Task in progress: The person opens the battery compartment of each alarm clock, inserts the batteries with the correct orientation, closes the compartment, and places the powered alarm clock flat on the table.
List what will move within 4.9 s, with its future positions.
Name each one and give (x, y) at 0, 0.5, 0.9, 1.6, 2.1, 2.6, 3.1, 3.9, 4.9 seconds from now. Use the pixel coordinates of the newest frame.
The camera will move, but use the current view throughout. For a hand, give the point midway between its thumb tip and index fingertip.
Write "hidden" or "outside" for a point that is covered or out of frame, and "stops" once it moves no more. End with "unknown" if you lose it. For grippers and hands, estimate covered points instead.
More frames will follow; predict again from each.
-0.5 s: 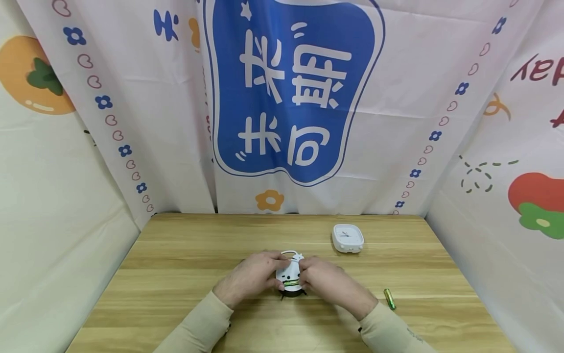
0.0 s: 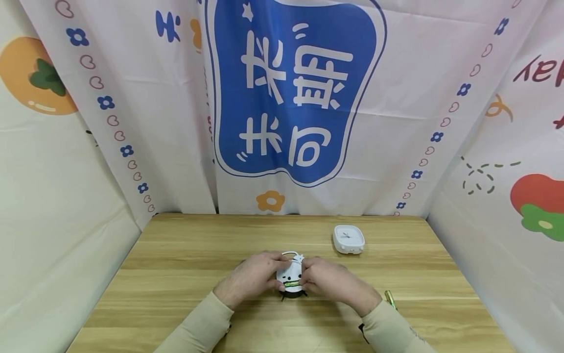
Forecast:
green and gold AA battery: (293, 283) (294, 284) (294, 284) (294, 284) (294, 284) (296, 280) (297, 274) stops
small white battery cover: (333, 268) (333, 268) (333, 268) (329, 269) (329, 269) (329, 271) (329, 274) (330, 273) (321, 264)
right hand: (294, 288) (297, 285) (306, 275) (319, 273) (320, 274) (323, 273) (323, 275) (327, 272) (312, 264)

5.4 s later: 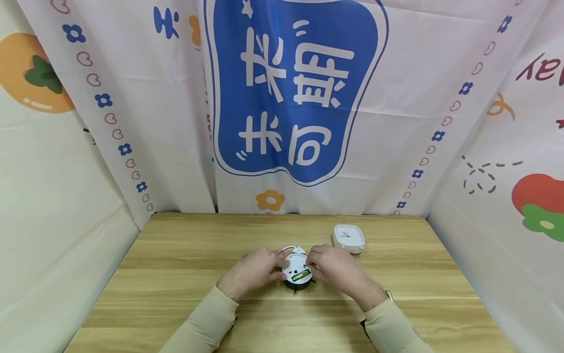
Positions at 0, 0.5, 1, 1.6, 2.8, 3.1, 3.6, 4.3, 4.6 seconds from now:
small white battery cover: (308, 266) (310, 267) (308, 270) (306, 273) (302, 273) (302, 274) (300, 276) stops

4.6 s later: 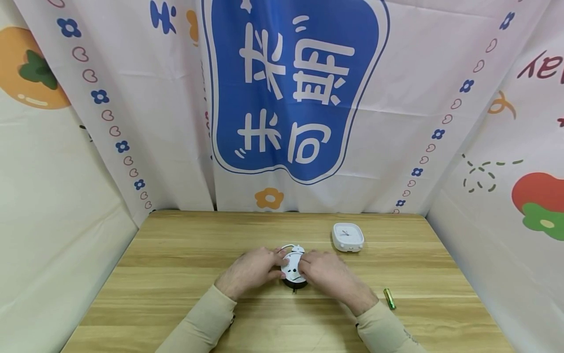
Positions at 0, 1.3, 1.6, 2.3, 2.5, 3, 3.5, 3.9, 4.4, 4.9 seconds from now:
small white battery cover: (298, 277) (300, 275) (300, 273) (300, 275) (300, 275) (299, 275) (299, 275) (303, 278) (305, 277) (311, 264)
left hand: (278, 269) (278, 268) (279, 268) (279, 268) (279, 268) (279, 268) (278, 269) (277, 272) (276, 265) (271, 250)

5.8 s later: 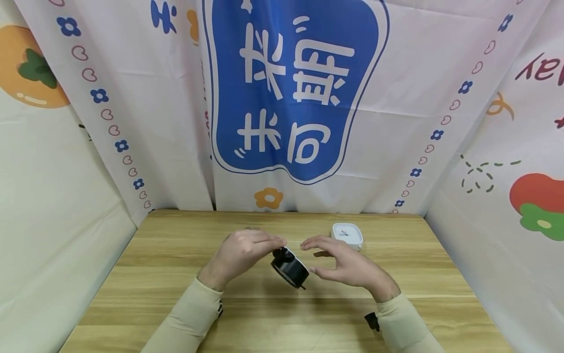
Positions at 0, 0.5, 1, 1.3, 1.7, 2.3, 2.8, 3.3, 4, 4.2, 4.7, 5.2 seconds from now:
black twin-bell alarm clock with white back: (290, 267) (287, 257) (290, 258) (291, 253) (292, 244) (290, 244) (277, 241) (264, 238) (259, 240) (256, 238) (249, 237) (247, 237)
left hand: (271, 244) (269, 235) (272, 236) (272, 230) (272, 224) (275, 229) (262, 224) (252, 223) (249, 226) (245, 223) (238, 224) (236, 226)
right hand: (298, 258) (292, 256) (290, 256) (293, 250) (299, 241) (297, 241) (294, 244) (293, 251) stops

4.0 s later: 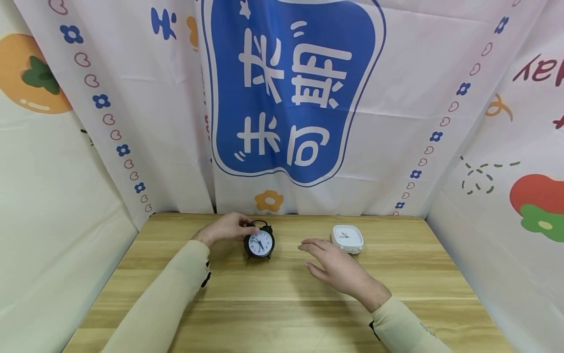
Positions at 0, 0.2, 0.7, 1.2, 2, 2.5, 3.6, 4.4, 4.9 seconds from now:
black twin-bell alarm clock with white back: (259, 242) (256, 241) (249, 239) stops
left hand: (249, 228) (246, 226) (239, 226) (237, 228) (237, 223) (245, 232) (266, 262) (270, 270) (271, 268)
right hand: (295, 255) (294, 256) (295, 256) (297, 256) (305, 250) (315, 244) (330, 237) (332, 239) (331, 243)

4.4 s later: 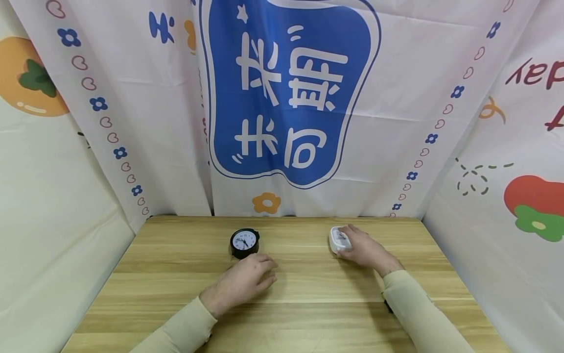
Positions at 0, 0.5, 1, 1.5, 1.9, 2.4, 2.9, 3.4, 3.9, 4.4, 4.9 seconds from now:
white square alarm clock: (343, 240) (341, 243) (334, 244) (325, 243) (320, 242) (312, 241) (307, 242) (303, 243) (298, 242) (292, 238) (288, 234)
left hand: (268, 272) (268, 270) (273, 265) (279, 258) (281, 251) (282, 244) (286, 240) (286, 240) (282, 240) (276, 236) (275, 238)
right hand: (329, 241) (328, 245) (322, 244) (313, 244) (309, 243) (302, 243) (297, 243) (294, 245) (295, 242) (298, 240) (301, 236)

